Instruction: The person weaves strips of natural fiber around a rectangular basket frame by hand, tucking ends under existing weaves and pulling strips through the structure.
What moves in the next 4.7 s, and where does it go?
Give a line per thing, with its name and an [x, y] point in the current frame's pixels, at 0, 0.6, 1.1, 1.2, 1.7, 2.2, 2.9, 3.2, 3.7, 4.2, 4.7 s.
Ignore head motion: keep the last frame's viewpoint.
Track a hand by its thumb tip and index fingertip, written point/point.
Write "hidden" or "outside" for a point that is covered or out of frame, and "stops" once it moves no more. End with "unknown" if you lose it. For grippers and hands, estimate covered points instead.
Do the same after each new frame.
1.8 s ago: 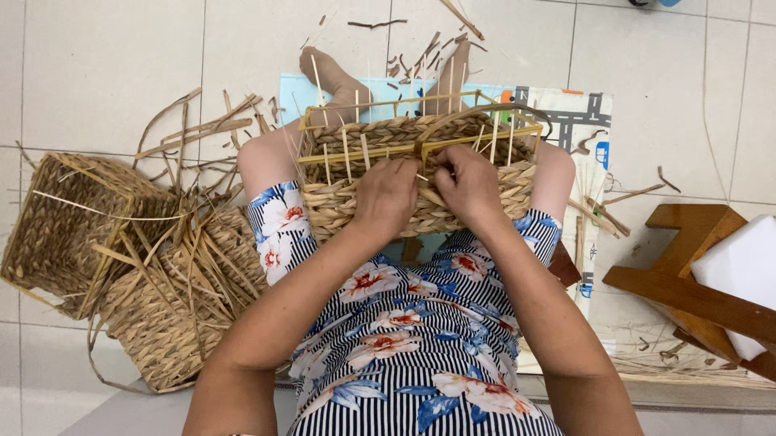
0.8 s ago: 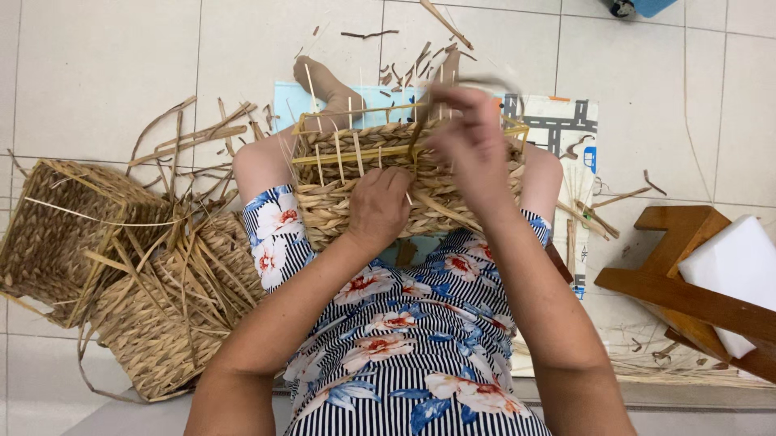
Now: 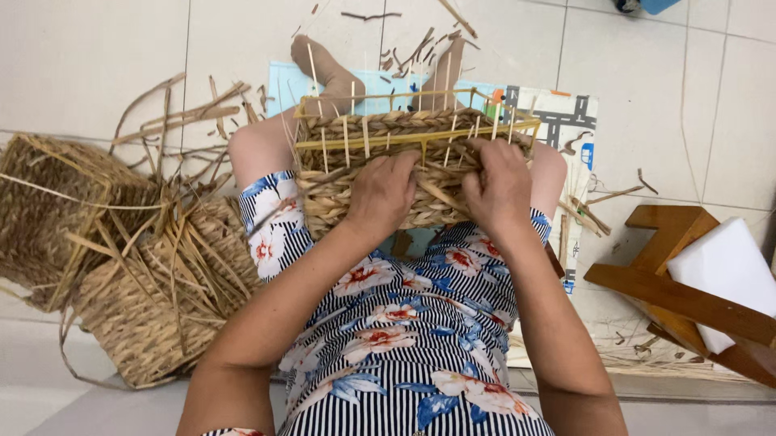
long tan fiber strip: hidden [166, 241] [205, 214] [217, 201] [357, 194] [498, 199] [518, 200] [523, 193] [521, 191] [528, 191] [485, 166]
brown fiber strip with dark tip: [479, 151] [567, 177] [512, 175] [512, 175] [512, 175] [512, 175] [512, 175] [512, 175] [512, 175] hidden hidden
left hand: [411, 175]/[416, 154] [176, 244]/[175, 243] [248, 227]/[248, 224] [285, 231]/[282, 218] [233, 187]/[234, 184] [338, 188]/[335, 179] [404, 165]/[405, 157] [395, 169]/[400, 159] [406, 169]/[405, 164] [417, 176]/[427, 161] [437, 181]/[439, 169]
right hand: [476, 169]/[475, 152] [667, 199]/[641, 198] [514, 196]/[513, 189] [420, 236]/[414, 218] [565, 200]/[559, 196] [632, 196]/[646, 176] [435, 171]/[441, 165] [427, 159]/[432, 158] [426, 168]/[426, 160] [441, 182]/[447, 170] [485, 166]/[486, 158]

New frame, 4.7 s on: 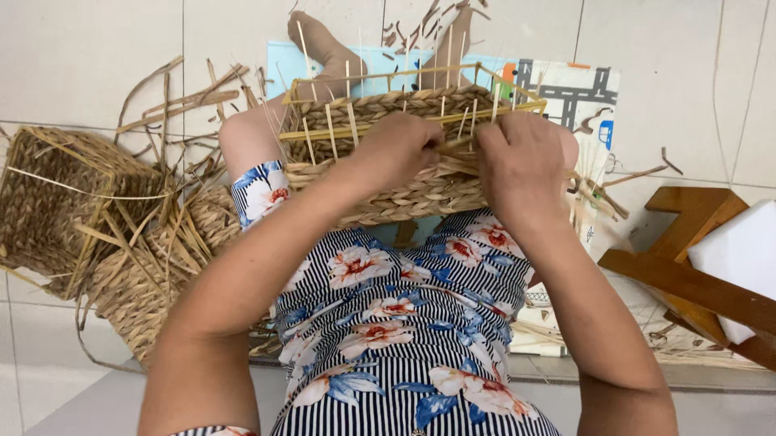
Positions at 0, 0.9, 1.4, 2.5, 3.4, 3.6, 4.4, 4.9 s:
long tan fiber strip: [485, 151] [528, 165] [523, 168] [532, 200] [525, 146] [516, 131] [545, 214] [560, 206]
left hand: [435, 168]/[437, 155] [431, 153]/[430, 148] [443, 153]/[429, 167] [415, 179]/[423, 171] [430, 165]/[422, 164] [426, 170]/[426, 159] [435, 162]/[429, 162] [444, 173]/[445, 166]
right hand: [485, 151]/[485, 143] [475, 184]/[478, 158] [508, 169]/[515, 155] [459, 204]/[467, 190] [451, 189]/[454, 183] [448, 165]/[446, 153] [455, 178]/[461, 169] [485, 180]/[486, 168]

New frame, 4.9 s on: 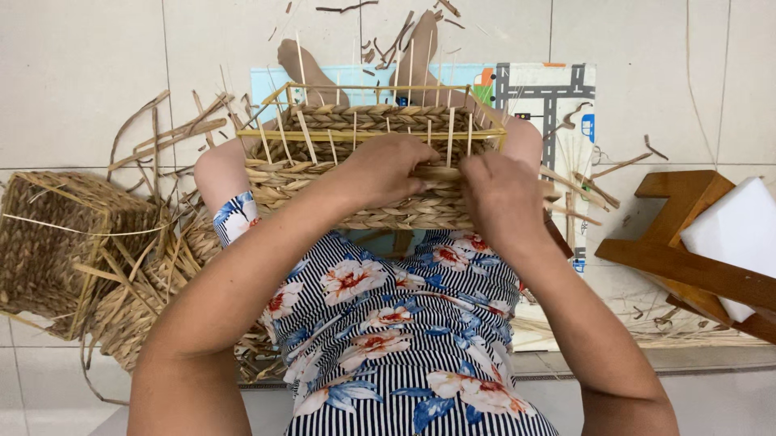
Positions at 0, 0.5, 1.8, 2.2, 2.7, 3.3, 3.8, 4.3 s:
long tan fiber strip: [540, 200] [518, 205] [480, 182] [534, 138] [525, 153] [505, 180] [500, 177] [510, 229]
left hand: [426, 178]/[426, 171] [427, 180]/[422, 177] [437, 165]/[444, 159] [443, 167]/[439, 164] [444, 167]/[441, 161] [454, 157]/[459, 151] [466, 175]/[464, 172] [463, 177]/[459, 176]
right hand: [465, 181]/[464, 169] [442, 172]/[434, 161] [475, 195]/[478, 184] [465, 184]/[460, 173] [465, 190]/[463, 189] [492, 191]/[499, 183] [516, 177]/[508, 174] [491, 192]/[493, 189]

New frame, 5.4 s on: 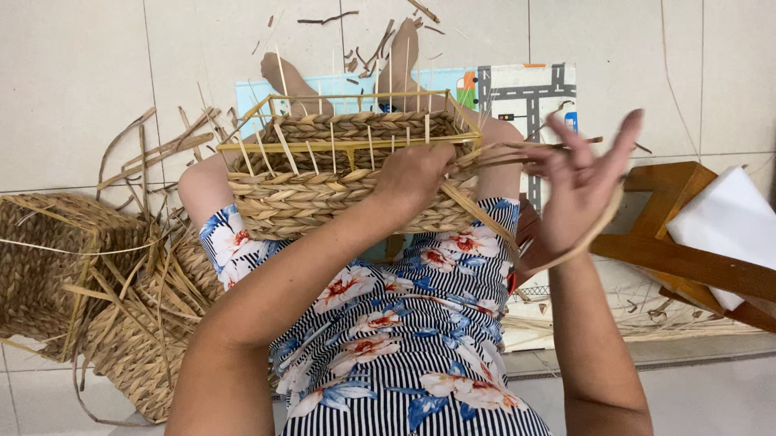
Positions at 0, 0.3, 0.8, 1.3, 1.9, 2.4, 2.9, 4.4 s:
long tan fiber strip: [533, 266] [540, 246] [568, 216] [545, 184] [517, 145] [562, 215] [603, 214] [490, 240]
left hand: [451, 165]/[444, 165] [448, 173]/[440, 173] [450, 169]/[449, 152] [462, 184]/[457, 170] [455, 170]/[463, 150] [466, 152]/[462, 148] [465, 157]/[466, 152] [462, 166]/[462, 152]
right hand: [548, 158]/[616, 118] [484, 169]/[490, 149] [572, 185]/[569, 175] [480, 177]/[489, 173] [482, 160]/[486, 151] [480, 153]/[479, 144] [482, 158]/[478, 147] [507, 140]/[505, 127]

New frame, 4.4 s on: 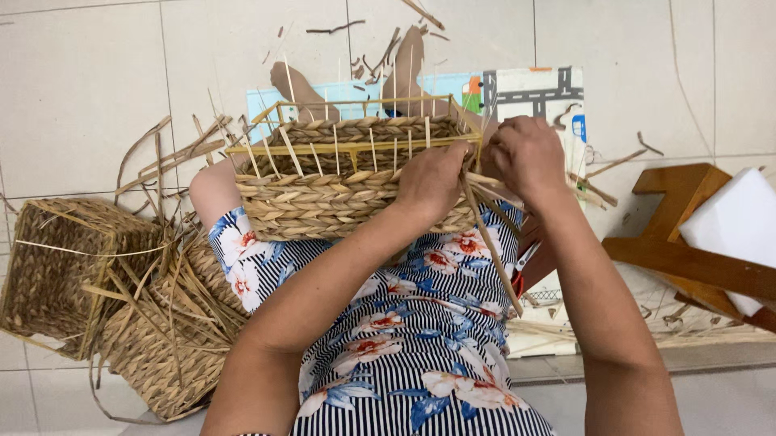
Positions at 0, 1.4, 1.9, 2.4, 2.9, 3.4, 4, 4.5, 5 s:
rectangular woven basket with yellow frame and upright stakes: [355, 168] [360, 173] [365, 171] [365, 169] [366, 165] [373, 168] [372, 167] [367, 172] [363, 172]
long tan fiber strip: [491, 248] [382, 310] [375, 313] [380, 308] [384, 278] [387, 285] [407, 300] [385, 330] [350, 331]
left hand: [462, 174]/[463, 161] [460, 183]/[462, 168] [455, 186]/[461, 168] [469, 182]/[471, 172] [461, 152]/[461, 149] [486, 172]/[493, 161] [465, 192]/[470, 175] [427, 269]/[417, 257] [298, 286]/[298, 273]
right hand: [509, 148]/[506, 135] [453, 246]/[451, 240] [510, 161]/[508, 163] [486, 151]/[495, 148] [483, 161]/[493, 139] [492, 167]/[495, 147] [485, 170]/[483, 161] [485, 167]/[485, 171] [484, 158]/[484, 166]

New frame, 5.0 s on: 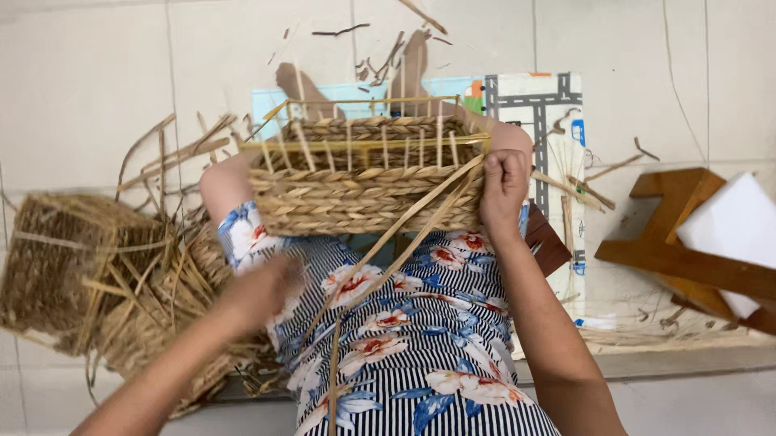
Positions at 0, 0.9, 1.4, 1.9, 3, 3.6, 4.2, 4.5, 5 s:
rectangular woven basket with yellow frame and upright stakes: [367, 167] [320, 191] [385, 196] [387, 213] [415, 221] [439, 199] [415, 200] stops
left hand: [298, 279]/[297, 266] [398, 260]/[390, 233] [312, 237]/[288, 191] [297, 232]/[278, 200] [368, 270]/[326, 239] [382, 251]/[348, 209] [252, 264]/[236, 252] [192, 327]/[184, 338] [215, 307]/[213, 310]
right hand: [489, 158]/[489, 166] [463, 166]/[485, 127] [448, 225]/[475, 171] [449, 233]/[482, 170] [492, 217]/[513, 183] [507, 203]/[538, 168] [494, 196]/[529, 146] [489, 195]/[514, 152] [488, 192]/[497, 151]

